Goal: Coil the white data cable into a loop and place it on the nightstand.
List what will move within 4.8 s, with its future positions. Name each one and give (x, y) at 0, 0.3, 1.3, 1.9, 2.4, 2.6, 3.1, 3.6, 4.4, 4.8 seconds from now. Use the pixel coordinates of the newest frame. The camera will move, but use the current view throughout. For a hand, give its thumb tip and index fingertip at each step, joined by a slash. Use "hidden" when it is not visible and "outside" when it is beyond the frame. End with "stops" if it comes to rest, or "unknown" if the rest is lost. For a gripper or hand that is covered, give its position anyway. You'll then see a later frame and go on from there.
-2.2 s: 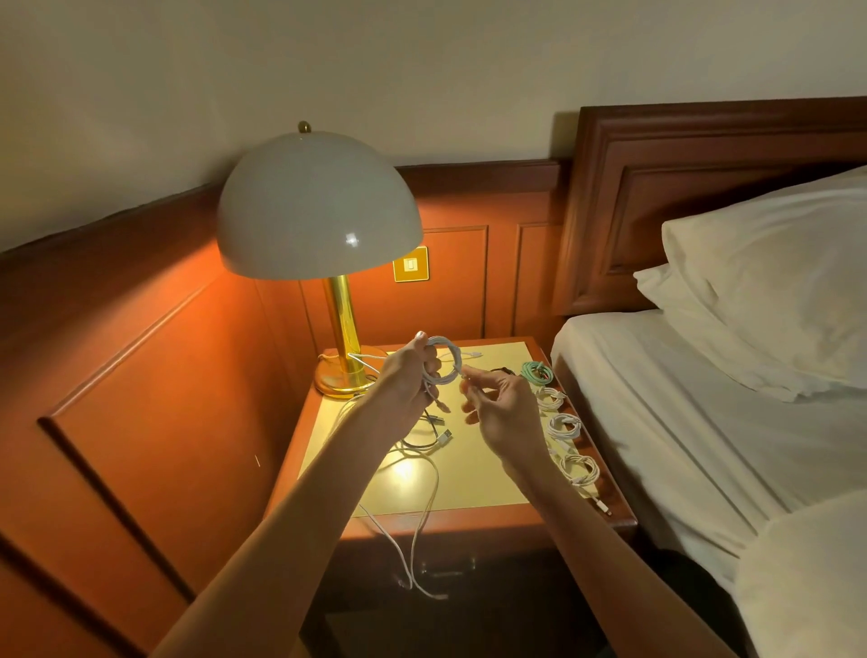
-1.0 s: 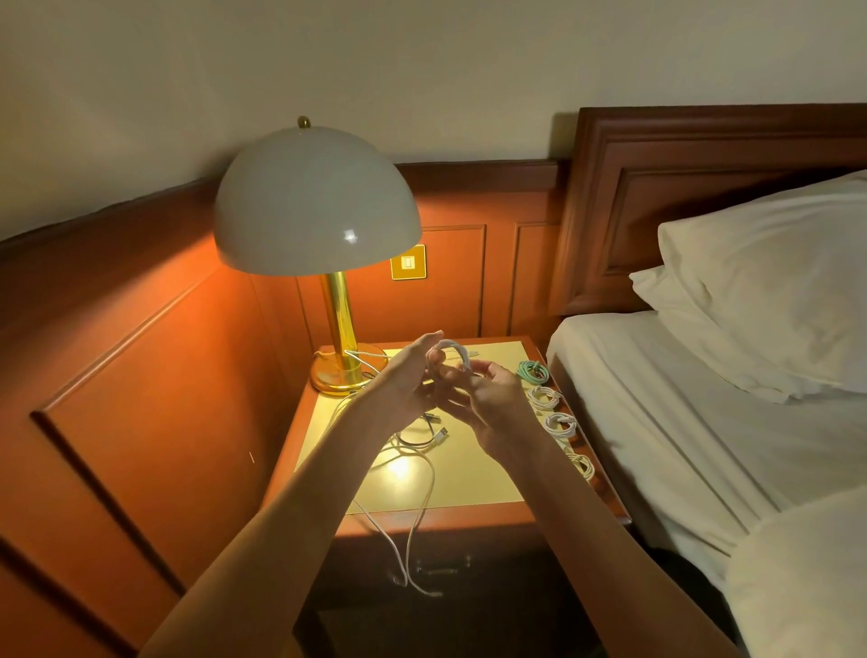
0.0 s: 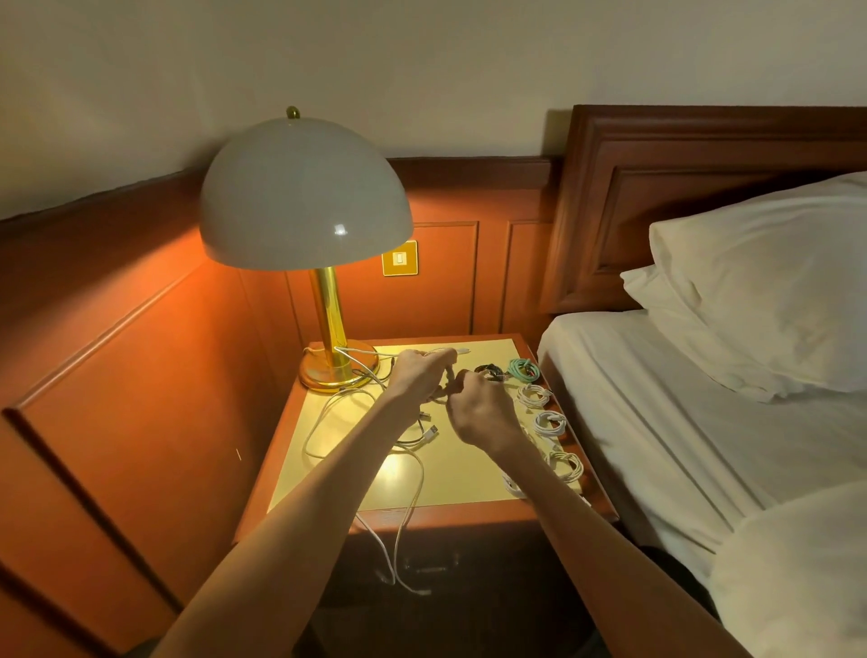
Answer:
white data cable: (450, 379) (445, 374) (485, 322) (495, 343) (490, 341) (492, 339) (489, 352) stops
white data cable: (419, 483) (419, 483) (419, 483) (349, 370) (348, 372) (347, 372) (347, 371) (349, 367) (408, 277) (397, 318)
left hand: (456, 360)/(452, 371) (453, 362)/(447, 363) (472, 305)/(484, 326) (434, 347)/(440, 343) (430, 350)/(442, 347) (428, 352)/(441, 348) (427, 350)/(438, 348) (426, 341)/(436, 342) (433, 173)/(425, 131) (341, 160)/(355, 183)
right hand: (454, 386)/(456, 386) (453, 384)/(434, 393) (492, 324)/(493, 315) (497, 344)/(502, 349) (486, 331)/(505, 349) (489, 339)/(503, 353) (492, 348)/(493, 354) (513, 330)/(497, 326) (411, 256)/(404, 242) (398, 147)/(392, 163)

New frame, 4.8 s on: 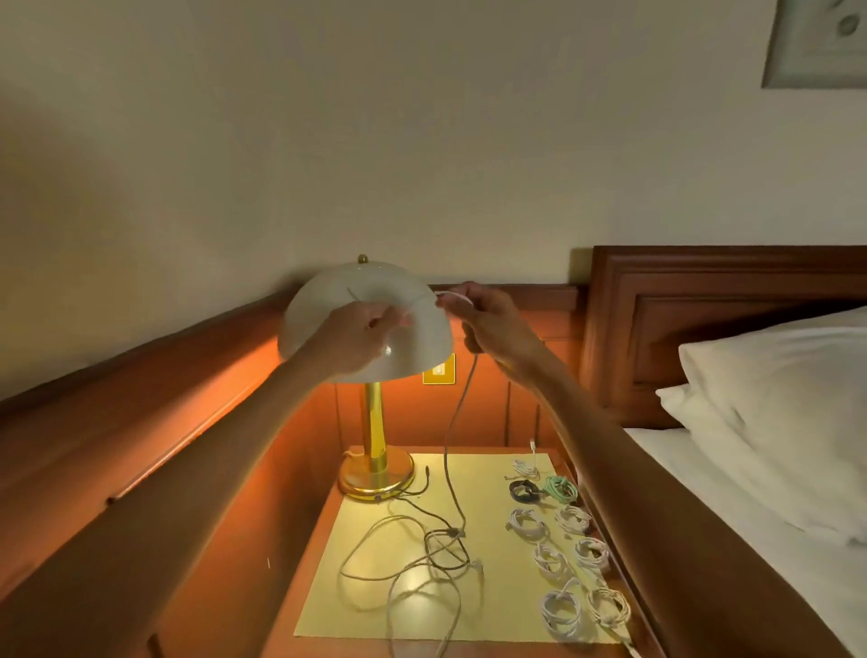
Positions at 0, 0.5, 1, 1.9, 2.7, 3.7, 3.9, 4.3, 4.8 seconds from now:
white data cable: (447, 448) (458, 403) (466, 421) (439, 472) (426, 430) (471, 443) (457, 387) (495, 407) (506, 326)
gray data cable: (355, 570) (355, 570) (355, 570) (355, 570) (440, 509) (440, 516) stops
left hand: (403, 308)/(411, 323) (350, 292)/(363, 309) (380, 329)/(389, 349) (400, 381)/(410, 385) (387, 361)/(400, 366) (381, 350)/(395, 359) (382, 343)/(395, 350) (367, 355)/(379, 361) (353, 339)/(367, 345)
right hand: (447, 299)/(442, 310) (407, 226)/(405, 231) (419, 266)/(416, 269) (434, 575)/(424, 569) (459, 484)/(448, 486) (427, 387)/(456, 354) (454, 416)/(495, 374) (490, 322)/(485, 333) (455, 220)/(449, 217)

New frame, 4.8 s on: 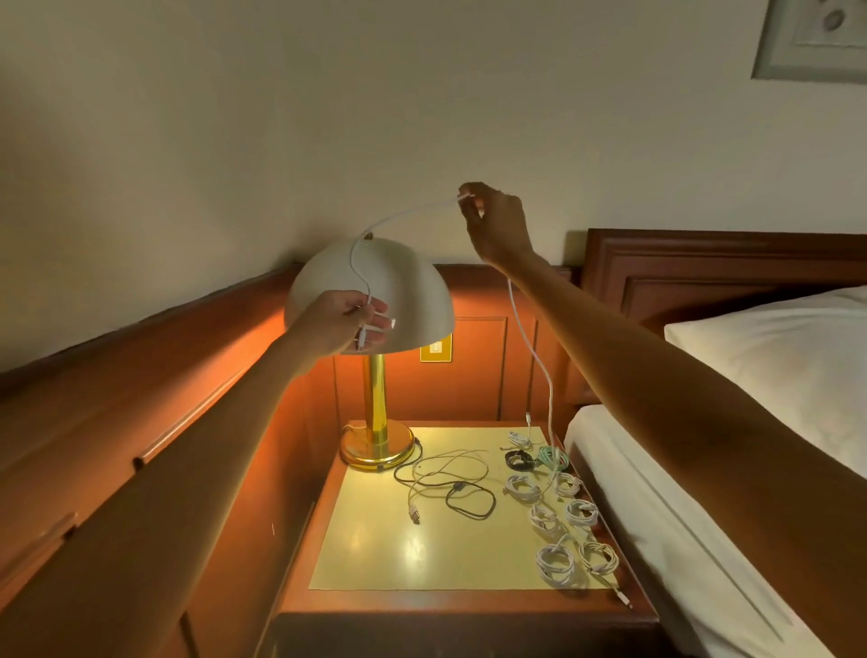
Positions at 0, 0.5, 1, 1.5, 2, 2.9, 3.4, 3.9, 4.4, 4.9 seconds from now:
white data cable: (513, 298) (500, 238) (473, 344) (453, 420) (479, 433) (388, 401) (403, 363) (411, 344) (397, 316) (400, 355)
left hand: (370, 308)/(382, 315) (362, 290)/(379, 294) (334, 314)/(358, 319) (361, 362)/(382, 372) (384, 353)/(416, 363) (398, 369)/(416, 373) (413, 355)/(428, 360) (409, 340)/(403, 346) (400, 309)/(418, 321) (401, 325)/(425, 324)
right hand: (467, 196)/(460, 194) (456, 117)/(456, 101) (452, 277)/(469, 303) (399, 338)/(387, 328) (406, 332)/(395, 341) (414, 362)/(416, 367) (420, 401)/(422, 402) (423, 331)/(421, 331) (413, 373)/(412, 378) (431, 341)/(429, 367)

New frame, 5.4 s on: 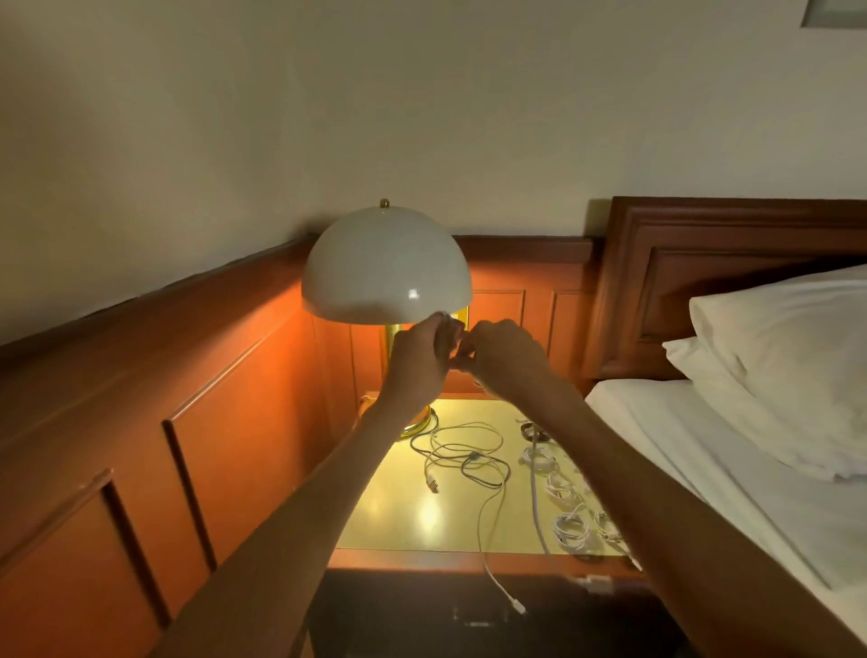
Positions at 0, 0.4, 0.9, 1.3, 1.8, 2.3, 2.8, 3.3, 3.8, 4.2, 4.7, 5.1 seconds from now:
white data cable: (447, 336) (441, 371) (427, 344) (460, 393) (466, 371) (461, 384) (490, 382) (493, 370) (481, 395) (476, 404) (467, 414) (466, 414)
left hand: (454, 322)/(457, 342) (451, 351)/(456, 385) (418, 323)/(436, 325) (460, 383)/(457, 410) (457, 338)/(454, 360) (459, 334)/(457, 380) (481, 353)/(473, 373) (479, 338)/(484, 361) (456, 401)/(471, 378) (457, 410)/(469, 385) (454, 421)/(464, 393) (469, 382)/(456, 390)
right hand: (447, 358)/(453, 352) (489, 330)/(479, 327) (435, 382)/(427, 394) (482, 383)/(475, 380) (474, 350)/(454, 362) (471, 369)/(463, 386) (498, 364)/(493, 379) (510, 358)/(488, 370) (482, 399)/(470, 395) (469, 406)/(468, 400) (460, 412)/(468, 404) (454, 408)/(472, 386)

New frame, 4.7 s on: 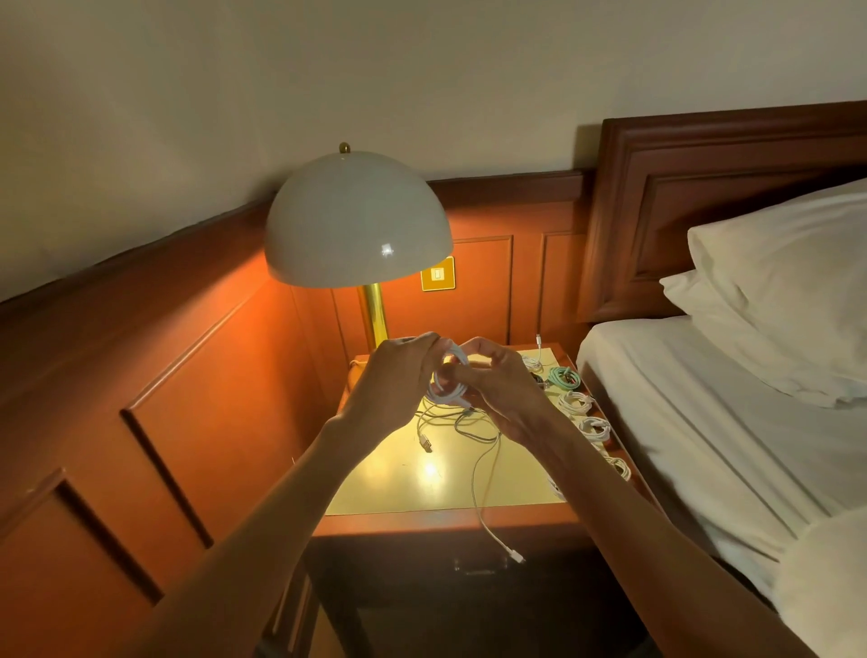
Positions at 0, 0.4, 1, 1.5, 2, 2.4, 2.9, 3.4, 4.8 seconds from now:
white data cable: (448, 374) (446, 375) (455, 351) (442, 351) (441, 364) (452, 364) (451, 364) (454, 370) (441, 390)
left hand: (435, 383)/(444, 352) (445, 341)/(434, 350) (441, 314)/(446, 341) (432, 317)/(435, 350) (433, 332)/(433, 359) (445, 336)/(451, 345) (439, 374)/(440, 345) (435, 338)/(447, 369) (437, 344)/(440, 375)
right hand: (439, 373)/(448, 364) (432, 370)/(450, 344) (469, 327)/(460, 322) (503, 341)/(505, 334) (487, 368)/(480, 352) (463, 366)/(464, 352) (461, 359)/(441, 359) (461, 376)/(463, 375) (450, 402)/(435, 421)

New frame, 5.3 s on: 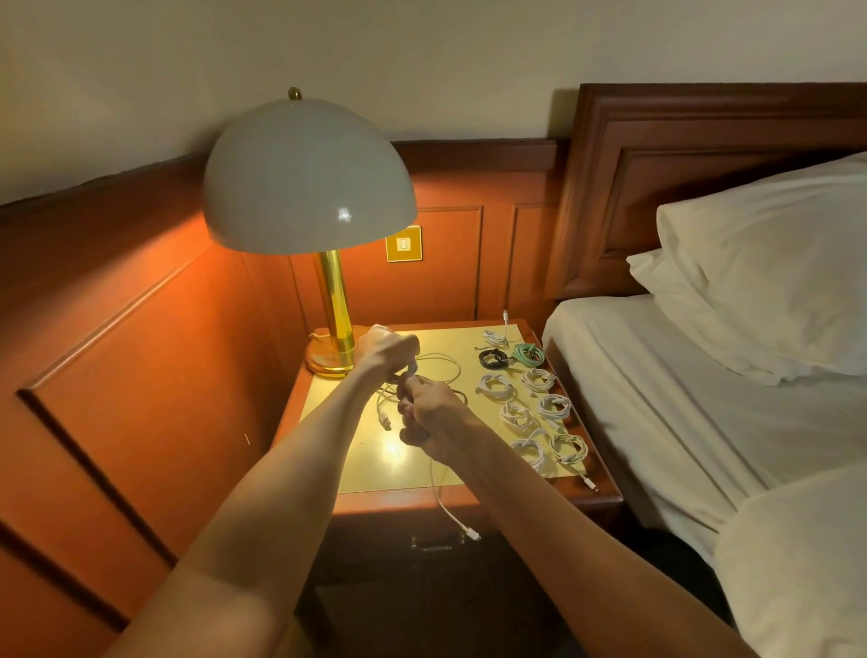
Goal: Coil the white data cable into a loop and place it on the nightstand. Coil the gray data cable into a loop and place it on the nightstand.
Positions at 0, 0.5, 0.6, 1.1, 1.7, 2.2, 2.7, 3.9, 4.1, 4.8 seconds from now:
white data cable: (406, 371) (416, 373) (431, 382) (481, 423) (473, 455) stops
gray data cable: (438, 365) (438, 365) (438, 365) (428, 381) (440, 302) (410, 204) (360, 79) (379, 266) (445, 358) (414, 406)

